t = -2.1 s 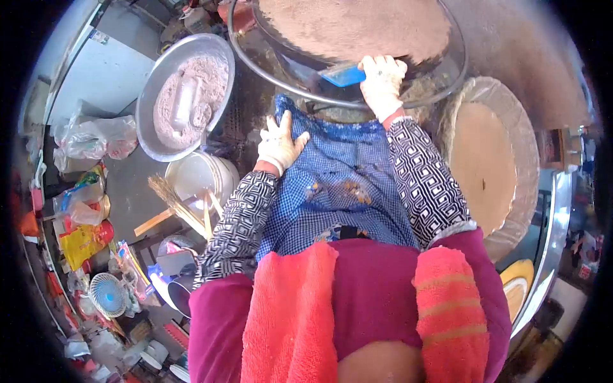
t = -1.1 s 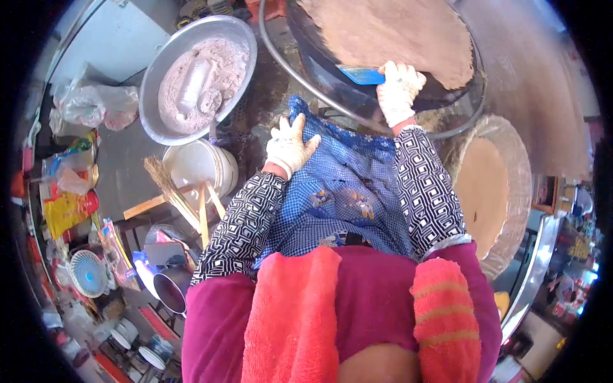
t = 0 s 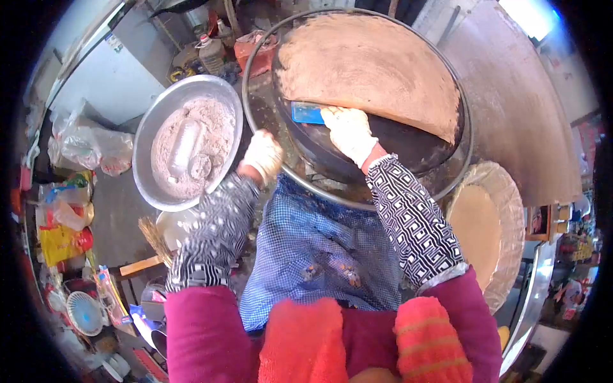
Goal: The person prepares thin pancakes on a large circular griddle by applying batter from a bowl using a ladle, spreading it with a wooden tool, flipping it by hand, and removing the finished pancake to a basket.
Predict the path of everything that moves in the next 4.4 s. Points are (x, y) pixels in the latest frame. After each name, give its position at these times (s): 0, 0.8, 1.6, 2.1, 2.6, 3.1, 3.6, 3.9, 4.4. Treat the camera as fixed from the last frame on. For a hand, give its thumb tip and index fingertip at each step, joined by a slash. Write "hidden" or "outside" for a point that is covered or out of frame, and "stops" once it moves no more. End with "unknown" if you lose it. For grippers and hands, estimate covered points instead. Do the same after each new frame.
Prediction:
blue plastic scraper: (308, 113) (307, 110) (311, 107) (335, 71) (343, 68) (328, 49) (336, 39) (352, 43) (392, 60)
large thin cooked pancake: (369, 69) (375, 68) (362, 71) (398, 54) (403, 58) (389, 48) (394, 46) (400, 49) (395, 38)
left hand: (275, 160)/(273, 159) (313, 230)/(305, 199) (271, 164)/(268, 149) (345, 239)/(344, 213) (318, 226)/(305, 196) (315, 225)/(304, 194) unknown
right hand: (334, 123)/(327, 113) (329, 117)/(323, 108) (338, 114)/(334, 109) (338, 95)/(339, 93) (341, 89)/(344, 89) (337, 70)/(338, 71) (339, 58)/(340, 59) (356, 58)/(356, 61) (398, 72)/(398, 74)

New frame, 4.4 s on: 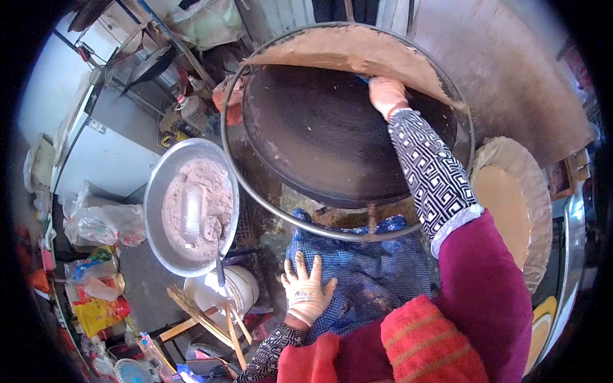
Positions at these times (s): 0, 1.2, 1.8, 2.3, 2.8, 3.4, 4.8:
blue plastic scraper: (364, 79) (474, 332) hidden hidden hidden (477, 340) hidden
large thin cooked pancake: (359, 53) (379, 115) (359, 106) (349, 103) (366, 117) (543, 228) (490, 235)
left hand: (334, 283)/(317, 257) (311, 270)/(297, 246) (285, 226)/(285, 196) (306, 225)/(305, 224) (279, 212)/(279, 209) (261, 204)/(262, 197) (406, 275)/(399, 268)
right hand: (377, 86)/(377, 86) (463, 324)/(468, 323) (430, 142)/(427, 148) (430, 105)/(431, 106) (455, 141)/(450, 137) (587, 185)/(589, 183) (437, 239)/(441, 235)

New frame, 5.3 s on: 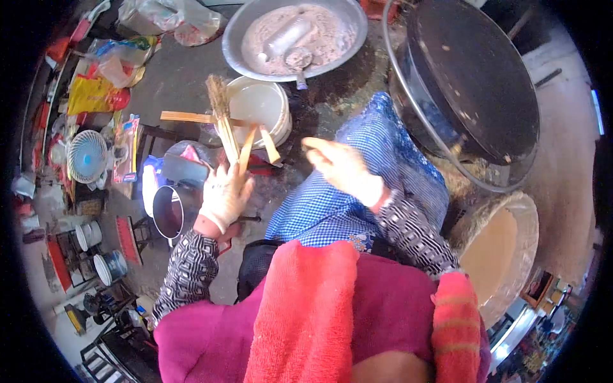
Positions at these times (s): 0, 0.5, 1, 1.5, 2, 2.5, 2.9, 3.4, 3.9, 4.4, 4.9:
long wooden spreader stick: (269, 145) (272, 137) (338, 78) (401, 74) (410, 75) (408, 75) (401, 80) (516, 140) (527, 142) (527, 151) (528, 156)
flat wooden slat: (246, 151) (282, 173) (263, 148) stops
metal ladle with blue handle: (300, 69) (300, 69) (300, 69) (307, 44) (318, 28) (314, 59) (342, 62) (282, 67) (488, 82) (495, 130) (492, 96)
left hand: (258, 185)/(247, 172) (281, 182)/(274, 166) (275, 100)/(287, 111) (305, 61)/(304, 59) (300, 46)/(305, 34) (310, 79)/(310, 75) (343, 72)/(343, 68) (280, 87)/(279, 91) (471, 136)/(472, 105) (457, 139)/(479, 133) (460, 131)/(470, 111)
right hand: (313, 156)/(311, 140) (273, 150)/(272, 148) (407, 177)/(400, 166) (380, 139)/(375, 143) (386, 137)/(381, 140) (386, 137)/(382, 141) (388, 136)/(381, 137) (485, 163)/(485, 166) (497, 169)/(493, 172) (491, 169)/(488, 173) (492, 168)/(488, 169)

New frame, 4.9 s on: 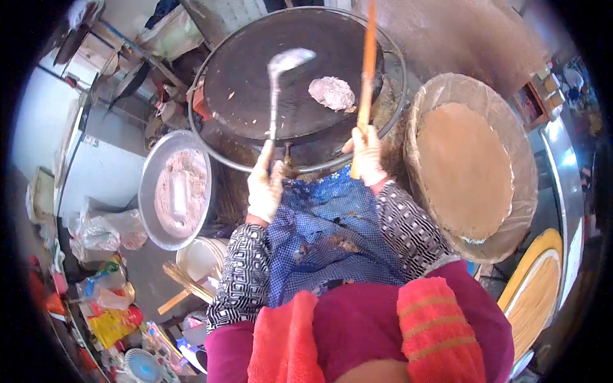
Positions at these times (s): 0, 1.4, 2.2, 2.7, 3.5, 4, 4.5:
long wooden spreader stick: (367, 77) (329, 95) (321, 100) (344, 88) (326, 98) (341, 80) (344, 94)
metal ladle with blue handle: (275, 101) (198, 224) stops
left hand: (278, 163)/(268, 142) (324, 180)/(315, 163) (307, 183)/(298, 164) (288, 181)/(280, 165) (277, 183)/(268, 167) (290, 188)/(280, 168) (274, 185)/(261, 167)
right hand: (356, 128)/(355, 132) (367, 131)/(379, 133) (368, 134)/(379, 134) (379, 123)/(388, 125) (378, 124)/(388, 123) (377, 116)/(384, 120) (381, 124)/(388, 124)

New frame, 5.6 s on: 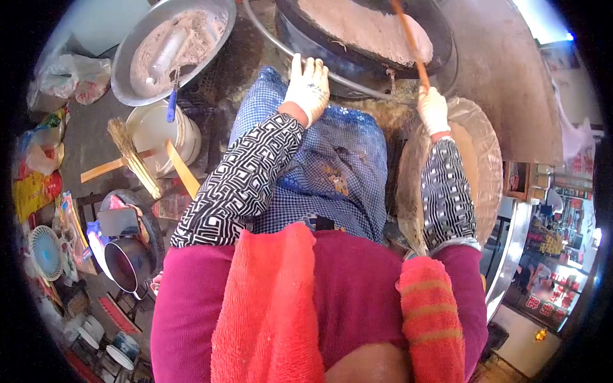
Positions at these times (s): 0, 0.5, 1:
large round rotating griddle with ring rail: (364, 24) (368, 39) (363, 18)
long wooden spreader stick: (413, 43) (423, 56) (401, 42)
left hand: (318, 84)/(323, 65) (304, 69)/(303, 53) (287, 58)/(283, 39)

